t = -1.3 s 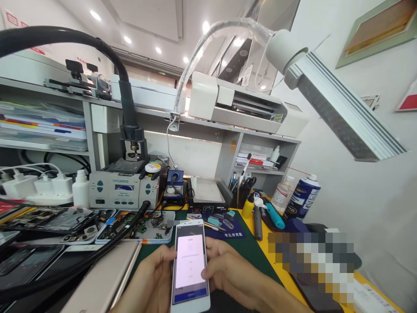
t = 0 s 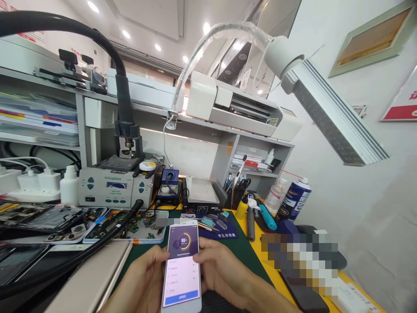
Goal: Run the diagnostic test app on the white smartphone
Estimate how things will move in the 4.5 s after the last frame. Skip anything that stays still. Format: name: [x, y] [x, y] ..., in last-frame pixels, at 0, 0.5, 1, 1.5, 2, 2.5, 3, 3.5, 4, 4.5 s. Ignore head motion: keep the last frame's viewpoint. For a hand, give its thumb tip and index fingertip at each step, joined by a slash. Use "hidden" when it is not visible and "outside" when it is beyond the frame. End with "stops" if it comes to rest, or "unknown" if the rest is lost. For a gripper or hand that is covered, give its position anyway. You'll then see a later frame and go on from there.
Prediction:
left hand: [180, 249]/[198, 247] [180, 248]/[197, 239] [180, 249]/[198, 245] [180, 252]/[196, 248] [176, 250]/[193, 248] [177, 249]/[195, 248] [177, 249]/[194, 250] [179, 249]/[194, 250] stops
right hand: [194, 264]/[178, 250] [192, 258]/[177, 250] [194, 261]/[178, 251] [198, 276]/[179, 254] [193, 272]/[177, 250] [191, 259]/[178, 248] [197, 270]/[178, 250] [195, 264]/[179, 252] stops

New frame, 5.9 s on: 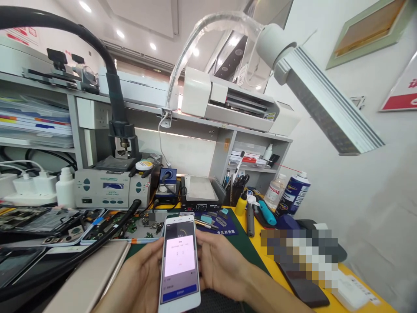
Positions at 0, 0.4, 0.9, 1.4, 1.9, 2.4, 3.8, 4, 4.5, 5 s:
left hand: [175, 240]/[192, 241] [178, 238]/[188, 237] [174, 235]/[191, 239] [174, 235]/[192, 239] [174, 235]/[189, 235] [176, 235]/[194, 239] [176, 251]/[187, 249] [176, 250]/[187, 248] [177, 257]/[185, 248] [172, 247]/[192, 245]
right hand: [194, 230]/[179, 251] [197, 234]/[183, 249] [197, 228]/[182, 244] [196, 223]/[181, 241] [196, 228]/[181, 242] [195, 227]/[180, 242] [193, 272]/[177, 250] [193, 269]/[177, 250] [195, 272]/[178, 250] [202, 269]/[190, 254]

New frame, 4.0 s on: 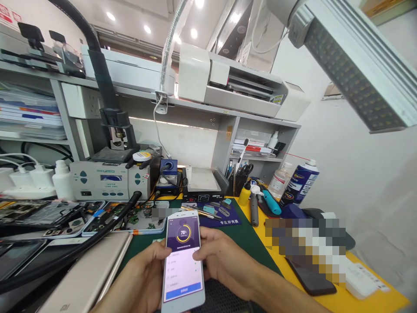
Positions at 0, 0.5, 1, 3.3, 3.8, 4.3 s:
white smartphone: [184, 256] [183, 256] [183, 255] [180, 241] [181, 242] [187, 258]
right hand: [194, 262]/[178, 243] [196, 264]/[179, 242] [205, 261]/[192, 246] [185, 260]/[181, 254] [183, 253]/[182, 255] [202, 270]/[189, 250]

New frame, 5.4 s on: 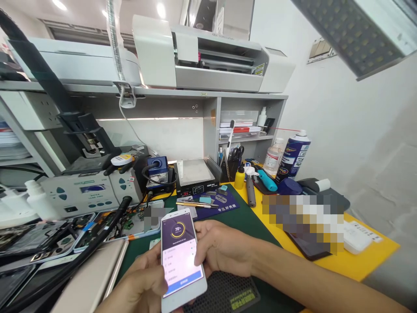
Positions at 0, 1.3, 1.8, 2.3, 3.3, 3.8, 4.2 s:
left hand: [176, 285]/[189, 242] [178, 243]/[188, 236] [177, 245]/[191, 239] [175, 262]/[190, 249] unknown
right hand: [196, 268]/[177, 249] [192, 238]/[178, 243] [191, 238]/[182, 245] [190, 258]/[182, 246] [193, 240]/[187, 245] [192, 238]/[184, 247] [192, 241]/[183, 244]

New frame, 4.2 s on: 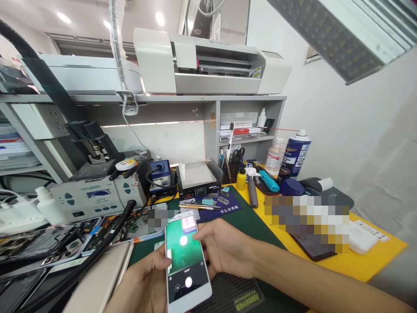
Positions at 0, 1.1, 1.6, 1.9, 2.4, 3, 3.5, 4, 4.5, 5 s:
left hand: [178, 256]/[191, 240] [173, 257]/[190, 231] [171, 262]/[188, 231] [170, 263]/[188, 232] [168, 265]/[188, 225] [166, 267]/[188, 226] [168, 264]/[187, 228] [168, 266]/[187, 239] [168, 264]/[183, 226] [168, 267]/[184, 226]
right hand: [195, 242]/[186, 245] [190, 258]/[174, 236] [190, 261]/[174, 237] [189, 261]/[174, 237] [188, 260]/[174, 239] [188, 258]/[173, 236] [192, 282]/[176, 239] [186, 300]/[176, 237] stops

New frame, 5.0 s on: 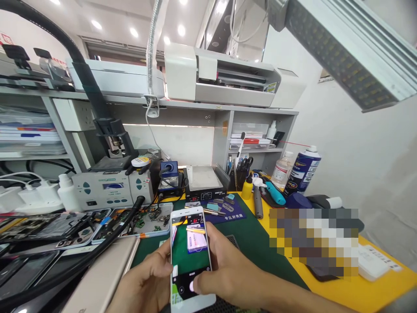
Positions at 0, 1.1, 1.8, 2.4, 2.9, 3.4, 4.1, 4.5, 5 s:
left hand: [176, 264]/[191, 227] [174, 251]/[195, 235] [174, 256]/[195, 240] [175, 255]/[197, 232] [177, 256]/[195, 243] [177, 254]/[197, 230] [177, 255]/[195, 229] [178, 256]/[196, 243] [178, 255]/[197, 235]
right hand: [193, 295]/[186, 239] [205, 287]/[179, 231] [197, 295]/[179, 237] [200, 291]/[183, 238] [200, 284]/[181, 236] [202, 299]/[181, 237] [200, 302]/[181, 237] [200, 300]/[183, 238] [199, 296]/[183, 241]

